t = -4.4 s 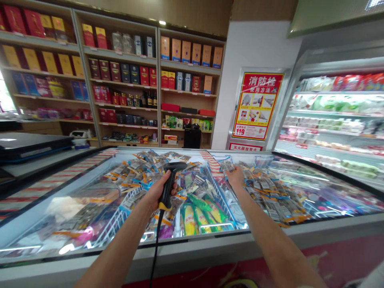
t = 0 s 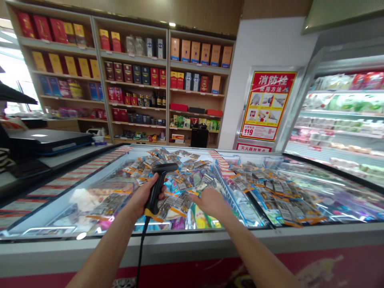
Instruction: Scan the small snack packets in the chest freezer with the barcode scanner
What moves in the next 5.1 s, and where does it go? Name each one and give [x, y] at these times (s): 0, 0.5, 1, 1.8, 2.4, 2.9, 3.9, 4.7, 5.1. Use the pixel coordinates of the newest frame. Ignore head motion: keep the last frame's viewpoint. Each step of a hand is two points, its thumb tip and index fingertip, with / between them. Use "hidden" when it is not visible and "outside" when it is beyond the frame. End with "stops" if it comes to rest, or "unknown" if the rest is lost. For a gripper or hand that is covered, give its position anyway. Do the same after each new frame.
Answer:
black and yellow barcode scanner: [157, 185] [168, 186] [192, 181] [168, 181] [163, 184] [175, 184] [184, 177] [143, 198] [158, 193]
small snack packet: hidden [216, 170] [222, 170] [237, 175] hidden hidden hidden hidden hidden
small blue-edged snack packet: hidden hidden hidden hidden [186, 180] [210, 170] [244, 169] hidden hidden
small orange-edged snack packet: hidden hidden hidden hidden hidden hidden hidden [162, 206] [189, 185]
left hand: [159, 175]/[163, 182] [170, 176]/[174, 184] [194, 172]/[199, 179] [171, 172]/[174, 179] [166, 174]/[170, 180] [178, 173]/[182, 181] [186, 168]/[190, 176] [148, 186]/[152, 194] [160, 182]/[163, 191]
right hand: [191, 193]/[198, 201] [211, 181]/[215, 180] [222, 174]/[225, 174] [237, 176]/[240, 171] [185, 183]/[192, 181] [210, 177]/[213, 175] [240, 173]/[246, 168] [169, 199]/[180, 198] [194, 184]/[195, 180]

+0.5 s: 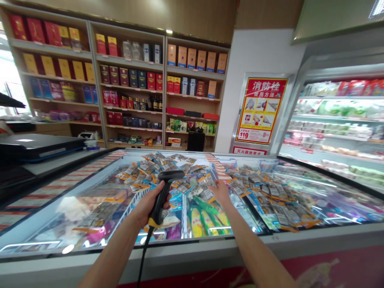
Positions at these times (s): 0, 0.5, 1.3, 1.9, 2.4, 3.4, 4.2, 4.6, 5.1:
black and yellow barcode scanner: [163, 194] [188, 188] [164, 188] [158, 192] [170, 191] [180, 184] [136, 207] [152, 201] [177, 189]
small snack packet: [212, 175] [219, 175] [234, 180] hidden hidden hidden hidden hidden hidden
small blue-edged snack packet: hidden hidden hidden [182, 186] [207, 176] [241, 173] hidden hidden hidden
small orange-edged snack packet: hidden hidden hidden hidden hidden hidden [157, 215] [185, 192] [211, 175]
left hand: [165, 183]/[170, 192] [190, 178]/[195, 186] [166, 178]/[169, 186] [161, 181]/[165, 187] [174, 180]/[177, 188] [182, 175]/[186, 183] [142, 194]/[147, 202] [155, 190]/[158, 199] [180, 179]/[184, 187]
right hand: [208, 186]/[211, 185] [219, 179]/[222, 179] [234, 181]/[236, 176] [181, 190]/[188, 187] [206, 183]/[210, 180] [237, 178]/[242, 173] [164, 207]/[176, 206] [191, 191]/[191, 186] [213, 181]/[217, 178]

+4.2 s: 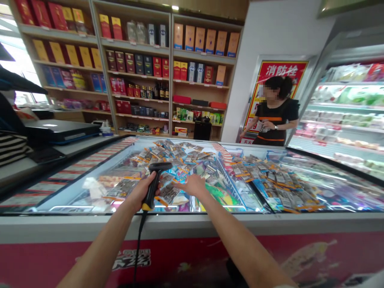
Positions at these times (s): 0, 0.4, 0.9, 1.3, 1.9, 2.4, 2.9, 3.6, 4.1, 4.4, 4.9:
black and yellow barcode scanner: [153, 182] [166, 179] [188, 169] [189, 169] [179, 167] [169, 171] [171, 169] [191, 169] [196, 168] [188, 166] [176, 166]
small orange-edged snack packet: [170, 191] [194, 173] [218, 160] [228, 159] [237, 166] hidden hidden hidden hidden hidden hidden
small orange-edged snack packet: hidden hidden hidden hidden hidden hidden [195, 162] [218, 159] [221, 160] [247, 160] hidden
left hand: [158, 172]/[161, 179] [168, 169]/[171, 177] [190, 161]/[194, 168] [192, 160]/[195, 167] [181, 158]/[184, 165] [171, 161]/[174, 167] [174, 160]/[177, 168] [192, 160]/[195, 168] [197, 160]/[201, 167] [189, 158]/[194, 164] [177, 158]/[181, 163]
right hand: [176, 185]/[186, 185] [199, 173]/[200, 169] [220, 166]/[223, 163] [229, 163]/[231, 162] [241, 160]/[244, 158] [185, 166]/[198, 161] [192, 166]/[199, 167] [223, 165]/[224, 162] [226, 165]/[227, 162] [249, 162]/[251, 160] [227, 158]/[227, 157]

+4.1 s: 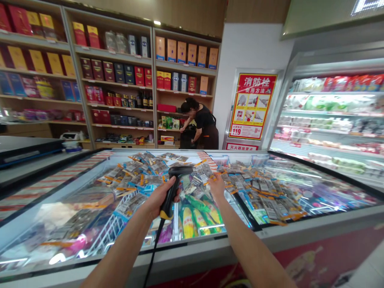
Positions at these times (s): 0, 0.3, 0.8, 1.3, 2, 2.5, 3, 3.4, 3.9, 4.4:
black and yellow barcode scanner: [172, 188] [164, 186] [149, 188] [144, 193] [171, 185] [168, 183] [154, 183] [147, 190] [158, 185] [162, 183]
small orange-edged snack packet: [204, 172] [231, 170] hidden hidden hidden hidden hidden hidden hidden hidden
small snack packet: hidden hidden hidden [177, 176] [200, 171] [233, 168] hidden hidden hidden hidden
small orange-edged snack packet: hidden hidden hidden hidden hidden hidden hidden [179, 167] [191, 171] [197, 172]
left hand: [174, 178]/[178, 186] [165, 176]/[171, 182] [150, 178]/[156, 183] [147, 181]/[152, 187] [174, 175]/[179, 182] [170, 173]/[175, 180] [157, 173]/[162, 179] [148, 178]/[153, 186] [160, 175]/[165, 182] [164, 173]/[170, 180]
right hand: [210, 178]/[211, 174] [233, 172]/[235, 169] [210, 170]/[211, 169] [180, 181]/[180, 179] [203, 177]/[203, 174] [234, 170]/[236, 168] [211, 165]/[211, 165] [182, 170]/[182, 173] [195, 176]/[195, 176] [201, 176]/[200, 177]

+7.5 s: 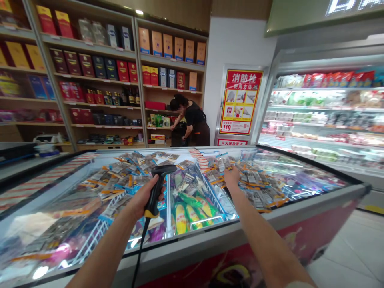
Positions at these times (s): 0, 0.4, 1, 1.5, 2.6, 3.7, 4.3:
black and yellow barcode scanner: [157, 186] [155, 187] [141, 186] [140, 187] [142, 194] [152, 188] [105, 205]
small orange-edged snack packet: hidden hidden hidden [178, 173] [186, 171] [228, 164] hidden
left hand: [159, 176]/[164, 182] [157, 177]/[162, 184] [143, 176]/[148, 182] [141, 176]/[147, 183] [145, 181]/[151, 189] [155, 179]/[160, 185] [111, 190]/[117, 197]
right hand: [227, 169]/[229, 165] [234, 169]/[237, 165] [211, 163]/[215, 159] [180, 176]/[178, 174] [188, 171]/[189, 169] [231, 164]/[232, 161] [149, 182]/[147, 182]

